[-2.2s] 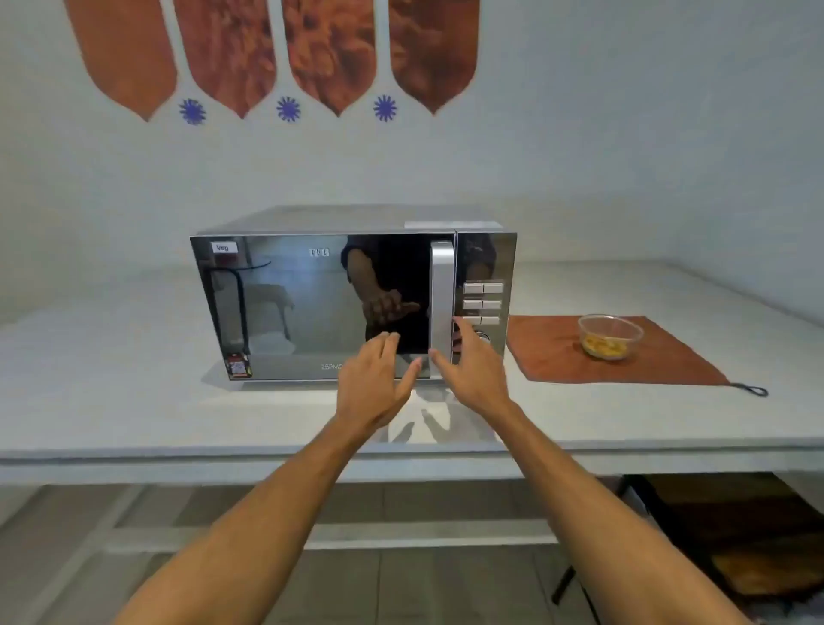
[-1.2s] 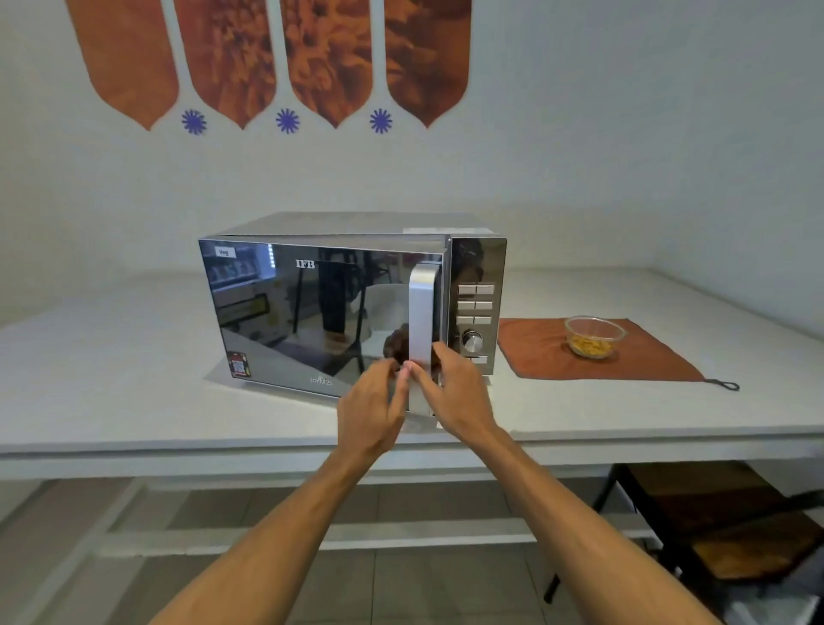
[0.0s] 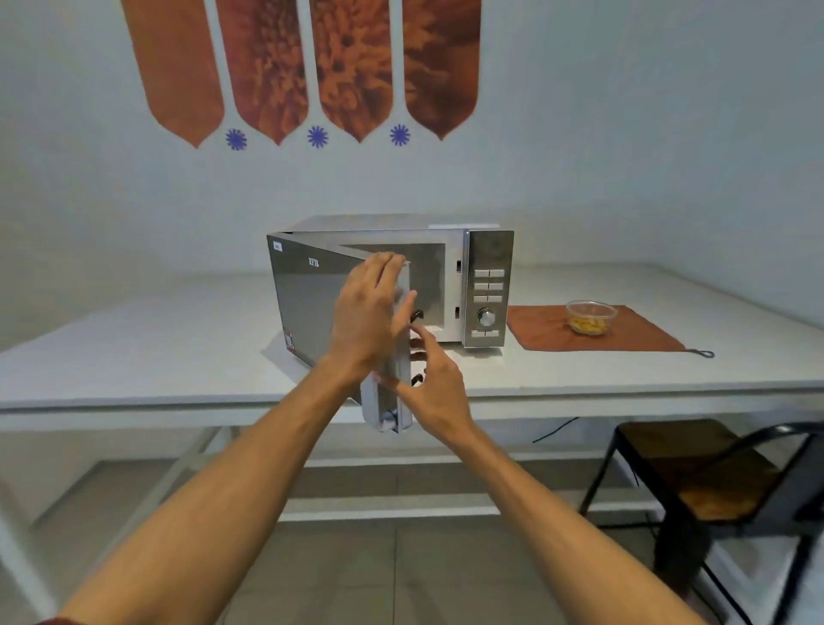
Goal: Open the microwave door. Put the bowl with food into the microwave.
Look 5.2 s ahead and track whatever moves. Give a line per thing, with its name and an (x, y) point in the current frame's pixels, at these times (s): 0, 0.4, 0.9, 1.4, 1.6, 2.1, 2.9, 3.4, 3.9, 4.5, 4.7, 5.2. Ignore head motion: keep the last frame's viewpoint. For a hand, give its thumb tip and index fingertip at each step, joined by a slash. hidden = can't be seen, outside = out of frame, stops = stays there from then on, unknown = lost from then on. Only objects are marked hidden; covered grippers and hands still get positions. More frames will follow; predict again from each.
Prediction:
microwave door: (322, 316) (300, 358) (281, 362) (271, 333) stops
glass bowl with yellow food: (591, 318) (591, 318) (591, 318) (591, 318) (591, 318) (591, 318) (591, 318) (591, 318) (591, 314) (591, 313) (588, 315) (523, 319)
left hand: (412, 290)/(400, 259) (312, 302)/(299, 283) (269, 304)/(254, 281) (380, 336)/(361, 295) (442, 352)/(427, 319) (536, 349)/(523, 323) (579, 331)/(559, 314) (580, 310)/(568, 311) (580, 313)/(575, 311) (585, 315)/(581, 303) (577, 314)/(575, 304) (503, 308)/(505, 303)
right hand: (372, 369)/(407, 327) (312, 394)/(322, 368) (345, 385)/(352, 359) (462, 372)/(469, 348) (504, 365)/(512, 342) (569, 349)/(572, 335) (594, 322)/(598, 314) (582, 321)/(614, 307) (582, 317)/(603, 304) (584, 325)/(605, 304) (580, 326)/(600, 307) (516, 334)/(537, 305)

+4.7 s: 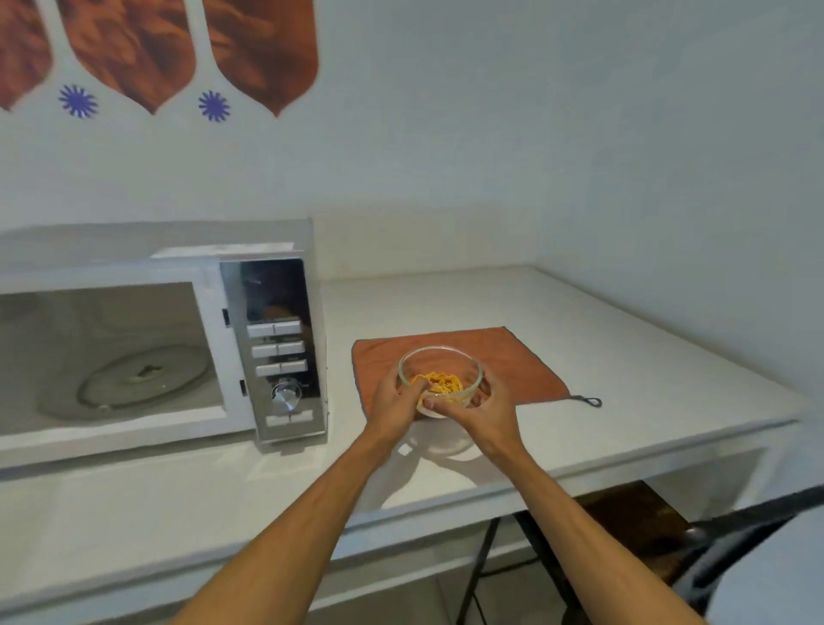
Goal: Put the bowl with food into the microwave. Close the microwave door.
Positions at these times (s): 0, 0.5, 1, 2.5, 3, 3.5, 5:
glass bowl with yellow food: (440, 379) (316, 419) (159, 434) (119, 356) (124, 357) (129, 362) (60, 404)
left hand: (424, 378)/(423, 361) (279, 404)/(293, 387) (103, 424)/(135, 413) (70, 355)/(88, 361) (75, 348)/(96, 352) (83, 351)/(107, 362) outside
right hand: (424, 406)/(458, 363) (289, 464)/(343, 389) (124, 490)/(199, 397) (107, 378)/(147, 338) (114, 367)/(151, 341) (121, 365)/(155, 340) (95, 416)/(135, 337)

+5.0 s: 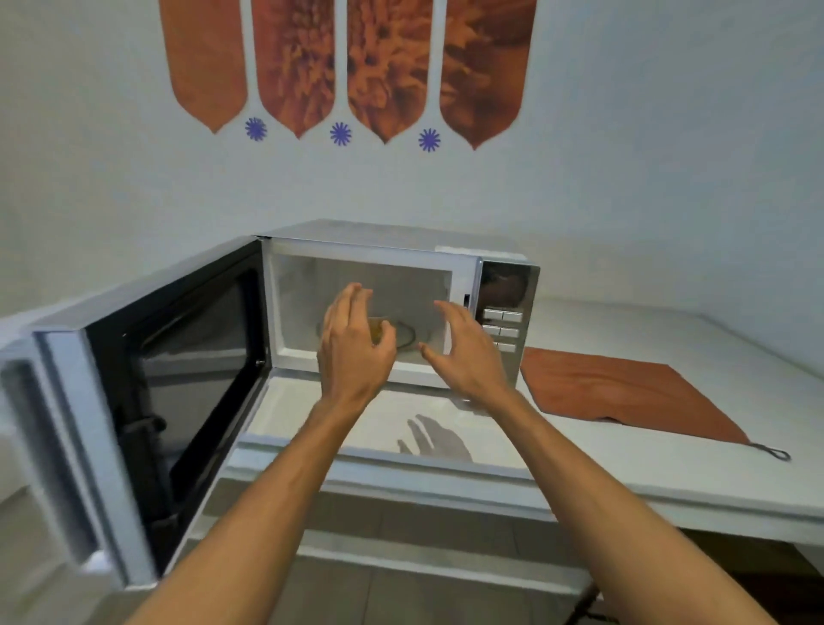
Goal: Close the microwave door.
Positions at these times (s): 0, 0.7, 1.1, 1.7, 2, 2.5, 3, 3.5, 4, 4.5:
microwave door: (180, 380) (180, 380) (213, 391) (284, 380) (310, 361) (343, 336) (345, 322) (345, 317) stops
left hand: (385, 322)/(369, 292) (258, 306)/(209, 237) (174, 320)/(122, 366) (283, 298)/(314, 304) (320, 306)/(346, 273) (380, 306)/(406, 254) (403, 294)/(423, 248) (410, 291)/(426, 243) (417, 293)/(426, 243) (415, 327)/(411, 262)
right hand: (415, 342)/(437, 300) (471, 331)/(493, 262) (454, 322)/(481, 249) (273, 385)/(322, 283) (323, 358)/(373, 296) (439, 317)/(457, 270) (452, 316)/(468, 270) (456, 305)/(471, 264) (454, 305)/(471, 261) (452, 315)/(474, 264)

